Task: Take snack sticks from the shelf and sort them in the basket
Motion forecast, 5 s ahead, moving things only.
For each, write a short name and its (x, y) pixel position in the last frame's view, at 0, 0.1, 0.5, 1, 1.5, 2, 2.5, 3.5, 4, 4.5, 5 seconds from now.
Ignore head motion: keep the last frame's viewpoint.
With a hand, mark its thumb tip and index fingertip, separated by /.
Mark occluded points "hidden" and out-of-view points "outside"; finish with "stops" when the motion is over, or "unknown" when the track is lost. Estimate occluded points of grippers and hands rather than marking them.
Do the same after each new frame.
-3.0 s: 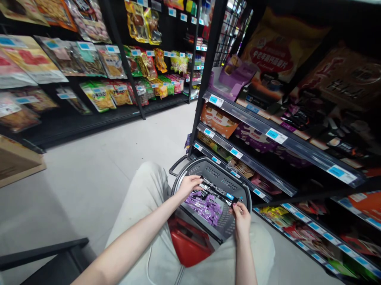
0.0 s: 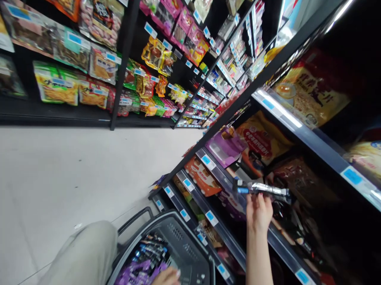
black and blue snack sticks: (263, 190) (238, 229) outside outside outside outside outside outside outside outside outside
right hand: (258, 192)/(261, 185) (236, 231)/(239, 220) outside outside outside outside outside outside outside outside outside

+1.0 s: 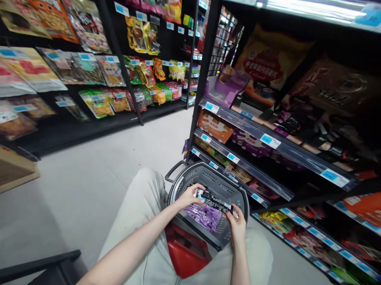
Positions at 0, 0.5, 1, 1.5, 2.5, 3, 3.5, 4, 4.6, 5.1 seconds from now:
black and blue snack sticks: (214, 201) (215, 202) (213, 201) (210, 202) (212, 206) (212, 203) (212, 202) (211, 204) (200, 220) (204, 219)
left hand: (204, 203)/(205, 189) (202, 199)/(204, 193) (200, 191)/(202, 190) (199, 188)/(200, 186) (203, 202)/(202, 200) (203, 199)/(202, 199) (203, 201)/(203, 190) (202, 200)/(202, 194) (204, 226)/(204, 227) (209, 217)/(207, 217)
right hand: (228, 212)/(233, 204) (231, 211)/(233, 204) (228, 214)/(230, 204) (226, 212)/(224, 208) (223, 212)/(223, 209) (223, 208)/(224, 210) (222, 208)/(226, 207) (221, 209)/(226, 205) (218, 209)/(215, 210) (220, 206)/(215, 205)

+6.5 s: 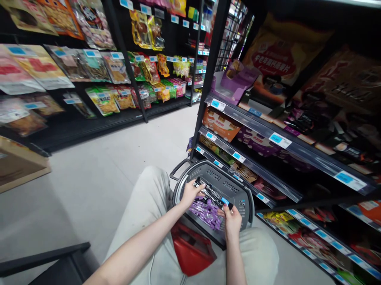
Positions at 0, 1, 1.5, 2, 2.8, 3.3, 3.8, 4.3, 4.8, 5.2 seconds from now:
black and pink snack sticks: hidden hidden hidden (344, 111) (222, 198) (220, 203) (220, 201) (220, 198) (220, 198) (218, 214)
right hand: (226, 205)/(226, 204) (225, 188)/(222, 192) (295, 119)/(301, 116) (327, 115)/(340, 110) (235, 205)/(244, 196) (236, 207)/(235, 203) (237, 205)/(236, 208) (232, 204)/(236, 206) (231, 203)/(238, 203) (234, 206)/(235, 199)

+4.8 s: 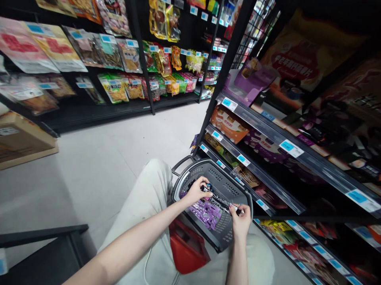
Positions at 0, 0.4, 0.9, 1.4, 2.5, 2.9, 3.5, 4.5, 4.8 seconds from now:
black and pink snack sticks: (221, 200) (218, 217) (215, 217) (218, 216) (216, 225) (212, 223) (220, 201) (224, 198) (216, 194)
left hand: (213, 195)/(210, 185) (210, 220)/(211, 220) (205, 224)/(202, 220) (211, 228)/(204, 216) (211, 237)/(217, 234) (210, 231)/(216, 229) (208, 188)/(205, 190) (208, 191)/(208, 194) (207, 192)/(207, 195)
right hand: (232, 207)/(239, 208) (235, 211)/(236, 204) (233, 209)/(231, 214) (226, 205)/(229, 204) (226, 206)/(225, 211) (223, 206)/(225, 214) (237, 207)/(239, 210) (244, 206)/(245, 209) (266, 191)/(264, 193)

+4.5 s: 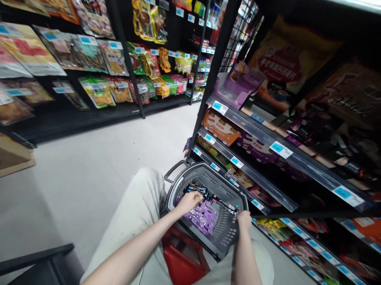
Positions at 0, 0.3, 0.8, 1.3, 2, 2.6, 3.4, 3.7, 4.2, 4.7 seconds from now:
black and pink snack sticks: (219, 203) (211, 199) (210, 197) (210, 197) (210, 197) hidden hidden hidden hidden hidden
black and pink snack sticks: hidden hidden hidden hidden (303, 137) (208, 214) (204, 215) (202, 213) (203, 214) (209, 216)
left hand: (202, 197)/(202, 201) (201, 198)/(202, 202) (201, 204)/(203, 207) (200, 205)/(203, 206) (208, 200)/(209, 204) (203, 202)/(202, 199) (209, 210)/(210, 203) (207, 210)/(206, 209) (208, 217)/(210, 211) (206, 224)/(212, 214)
right hand: (240, 209)/(241, 212) (260, 193)/(258, 195) (314, 138)/(319, 135) (323, 136)/(320, 131) (296, 150)/(281, 153) (214, 223)/(215, 224) (199, 220)/(198, 216) (197, 223)/(194, 218) (219, 213)/(216, 208) (220, 219)/(221, 208)

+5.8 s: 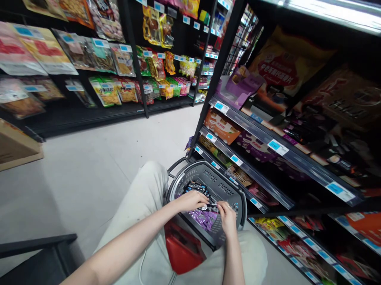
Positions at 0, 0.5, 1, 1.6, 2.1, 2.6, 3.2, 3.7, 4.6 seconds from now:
black and pink snack sticks: (210, 207) (215, 208) (220, 207) (216, 200) (214, 197) (213, 214) (204, 217) (206, 221) (220, 212)
left hand: (206, 206)/(211, 205) (204, 202)/(205, 204) (206, 200)/(209, 191) (205, 191)/(206, 191) (202, 186)/(201, 180) (204, 217)/(206, 213) (210, 221)/(209, 222) (207, 230)/(214, 229) (209, 219)/(213, 213)
right hand: (220, 206)/(216, 205) (231, 209)/(229, 213) (237, 209)/(235, 211) (233, 208)/(231, 209) (230, 206)/(234, 201) (228, 208)/(230, 202) (220, 203)/(218, 202) (223, 202)/(221, 203) (236, 205)/(236, 209)

